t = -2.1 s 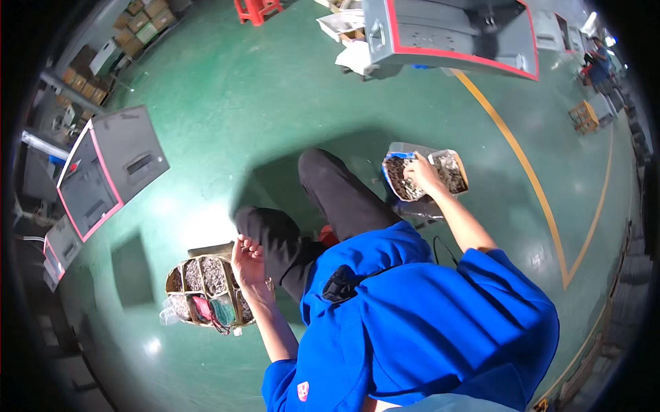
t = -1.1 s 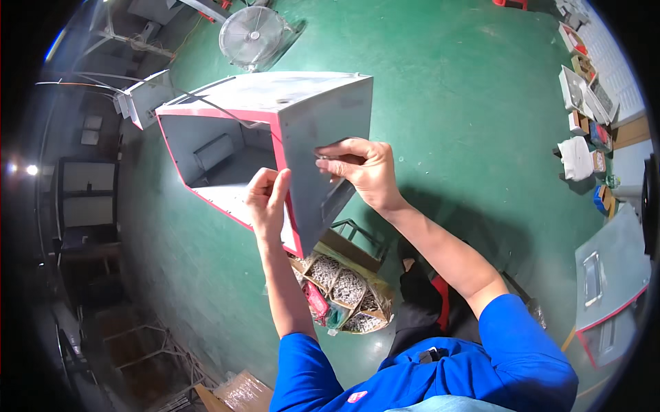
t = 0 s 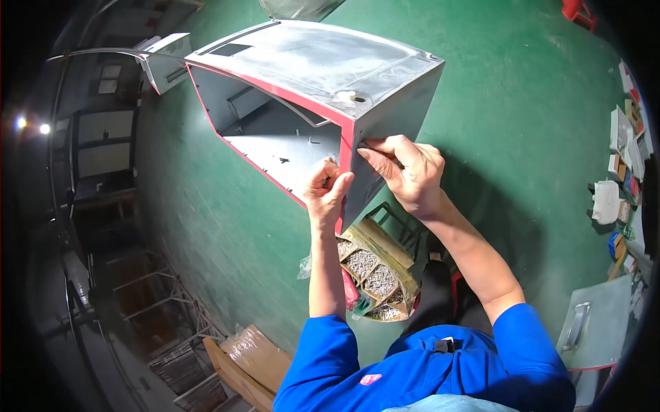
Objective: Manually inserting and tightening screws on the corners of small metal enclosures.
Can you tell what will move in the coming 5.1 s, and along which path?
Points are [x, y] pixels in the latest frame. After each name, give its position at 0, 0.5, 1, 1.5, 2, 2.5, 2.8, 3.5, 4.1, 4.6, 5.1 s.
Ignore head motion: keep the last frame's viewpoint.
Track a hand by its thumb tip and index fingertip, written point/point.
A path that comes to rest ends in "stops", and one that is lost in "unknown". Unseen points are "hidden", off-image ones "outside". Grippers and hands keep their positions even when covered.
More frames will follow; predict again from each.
gray metal enclosure with red rim: [315, 115] [299, 121] [288, 130] [279, 125] [288, 103] [248, 95] stops
gray metal enclosure with red rim: [596, 332] [596, 332] [596, 332] [596, 332] [596, 332] [596, 332] [596, 332] [596, 332] [596, 332] [596, 332] [573, 236]
left hand: [354, 172]/[336, 184] [332, 169]/[317, 181] [309, 165]/[306, 174] [301, 145]/[293, 162] [264, 154]/[269, 142] [428, 324]/[418, 316] [403, 355]/[408, 353] [426, 341]/[431, 337] [460, 354]/[454, 356] [495, 374]/[496, 373] [499, 357]/[498, 358]
right hand: [364, 152]/[372, 148] [351, 138]/[358, 128] [323, 136]/[320, 131] [289, 110]/[308, 105] [377, 180]/[384, 186] [473, 339]/[475, 338] [468, 370]/[474, 373] [482, 356]/[483, 357] [512, 343]/[516, 341] [519, 346]/[520, 344] [519, 347]/[518, 345]

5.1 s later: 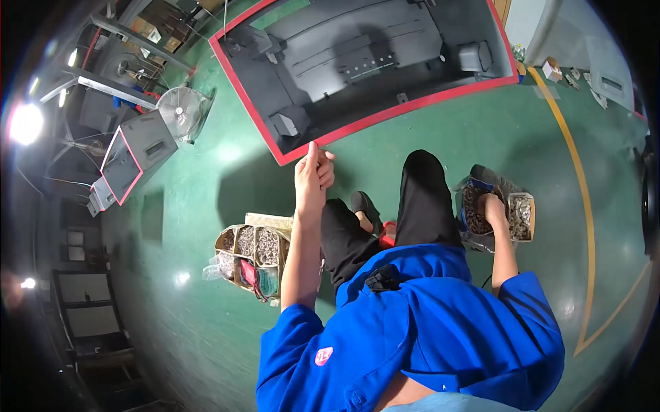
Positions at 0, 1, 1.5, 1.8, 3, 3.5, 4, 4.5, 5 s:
gray metal enclosure with red rim: [363, 68] [350, 58] [369, 76] [366, 92] [300, 100] [278, 106] [266, 111] [263, 115] [260, 112]
left hand: [310, 144]/[331, 158] [296, 138]/[305, 137] [410, 135]/[414, 134] [408, 161]/[387, 168] [312, 158]/[297, 169] [285, 171]/[270, 183] [266, 184]/[253, 194] [261, 184]/[249, 193] [248, 185]/[235, 198]
right hand: [483, 205]/[482, 205] [474, 209]/[474, 208] [478, 201]/[479, 196] [478, 106]/[476, 100] [335, 67]/[354, 69] [345, 88]/[365, 89] [321, 101]/[327, 99] [276, 86]/[274, 77] [244, 96]/[258, 87]

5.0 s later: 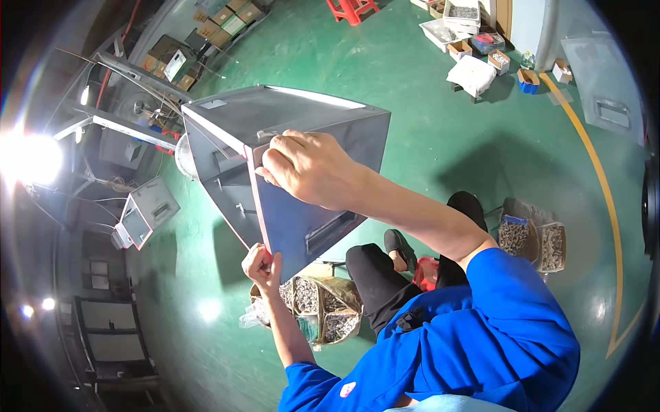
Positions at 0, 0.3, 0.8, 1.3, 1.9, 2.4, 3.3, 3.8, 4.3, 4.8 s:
gray metal enclosure with red rim: [284, 175] [278, 181] [267, 189] [263, 189] [256, 188] [228, 182] [223, 188] [224, 207] [227, 200] [227, 191]
left hand: [279, 251]/[266, 265] [267, 253]/[257, 266] [261, 253]/[252, 262] [257, 249]/[249, 259] [244, 245]/[236, 255] [207, 244]/[206, 248] [197, 252]/[190, 250] [191, 258]/[186, 256] stops
right hand: [265, 171]/[279, 162] [240, 168]/[255, 158] [225, 164]/[250, 162] [224, 166]/[242, 159] [261, 148]/[291, 146] [566, 227]/[567, 232] [560, 236]/[562, 235] [559, 234]/[558, 230] [527, 197]/[525, 195] [250, 146]/[252, 146]

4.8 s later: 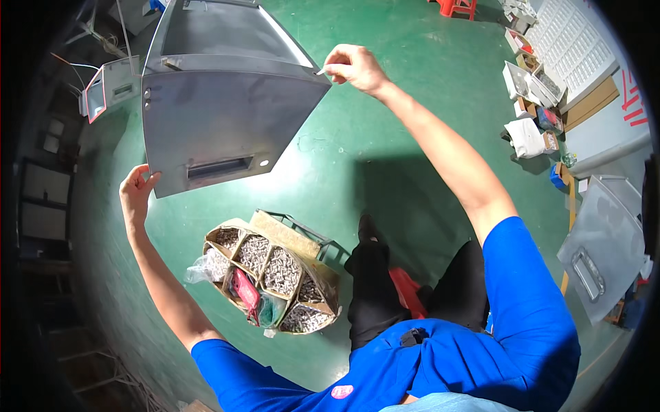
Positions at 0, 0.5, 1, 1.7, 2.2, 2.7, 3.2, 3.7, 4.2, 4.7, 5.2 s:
gray metal enclosure with red rim: [229, 101] [237, 78] [211, 105] [181, 100] stops
gray metal enclosure with red rim: [603, 247] [603, 247] [603, 247] [603, 247] [603, 247] [603, 247] [603, 247] [598, 219] [587, 212] [574, 242] [564, 249]
handful of small screws: hidden hidden hidden hidden hidden hidden [540, 289] [527, 271] [517, 266] [539, 259] [562, 268]
left hand: [155, 175]/[149, 169] [142, 157]/[146, 147] [130, 179]/[125, 167] [437, 278]/[442, 278] [485, 270]/[490, 267] [541, 253]/[552, 226] [542, 270]/[546, 274] [523, 267]/[527, 266] [521, 269]/[520, 261] [538, 258]/[539, 250] [561, 271]/[560, 259]
right hand: [328, 68]/[329, 69] [281, 66]/[285, 60] [274, 89]/[289, 80] [530, 318]/[532, 317] [526, 315]/[530, 311] [544, 322]/[544, 319] [553, 297]/[555, 290] [628, 176]/[630, 165] [624, 148]/[623, 143] [629, 227]/[625, 229] [618, 250]/[625, 242]

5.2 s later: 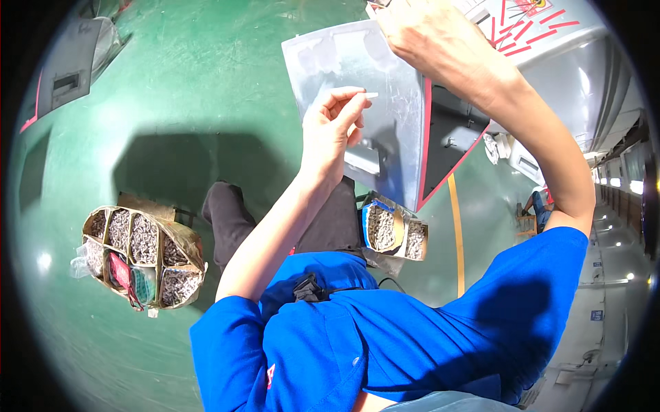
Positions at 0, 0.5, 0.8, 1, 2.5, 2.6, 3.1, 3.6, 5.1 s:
gray metal enclosure with red rim: [390, 111] [390, 113] [382, 109] [375, 105] [340, 96] [344, 97] [318, 86] [258, 77] [182, 80]
handful of small screws: [366, 97] [376, 60] [349, 85] [322, 74] [229, 110] [236, 118] [246, 139] [220, 156] hidden
left hand: [362, 96]/[362, 92] [372, 59]/[379, 57] [339, 50]/[353, 45] [311, 50]/[323, 42] [207, 95]/[222, 68] [212, 101]/[226, 75] [215, 124]/[227, 93] [189, 129]/[205, 93] unknown
right hand: [411, 39]/[416, 32] [412, 34]/[422, 16] [391, 22]/[408, 26] [339, 49]/[340, 39] [373, 232]/[374, 227] [373, 232]/[375, 230] [407, 199]/[406, 195] [229, 161]/[210, 149] [126, 12]/[126, 4]

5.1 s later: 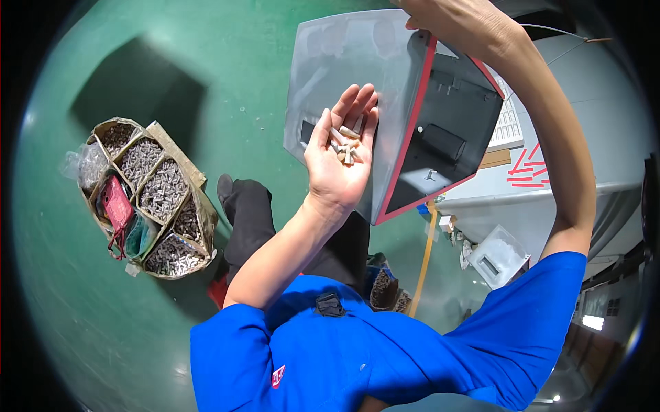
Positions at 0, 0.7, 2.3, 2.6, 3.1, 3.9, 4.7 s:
gray metal enclosure with red rim: [394, 113] [379, 84] [336, 56] [329, 41] [364, 38] [350, 30] [342, 13]
handful of small screws: hidden [323, 125] [245, 225] [276, 243] [286, 246] [277, 244] [290, 234]
right hand: [422, 21]/[427, 14] [344, 106]/[340, 100] [436, 118]/[437, 108] [415, 133]/[415, 116] [387, 154]/[398, 127] [301, 158]/[309, 100] [329, 177]/[323, 170]

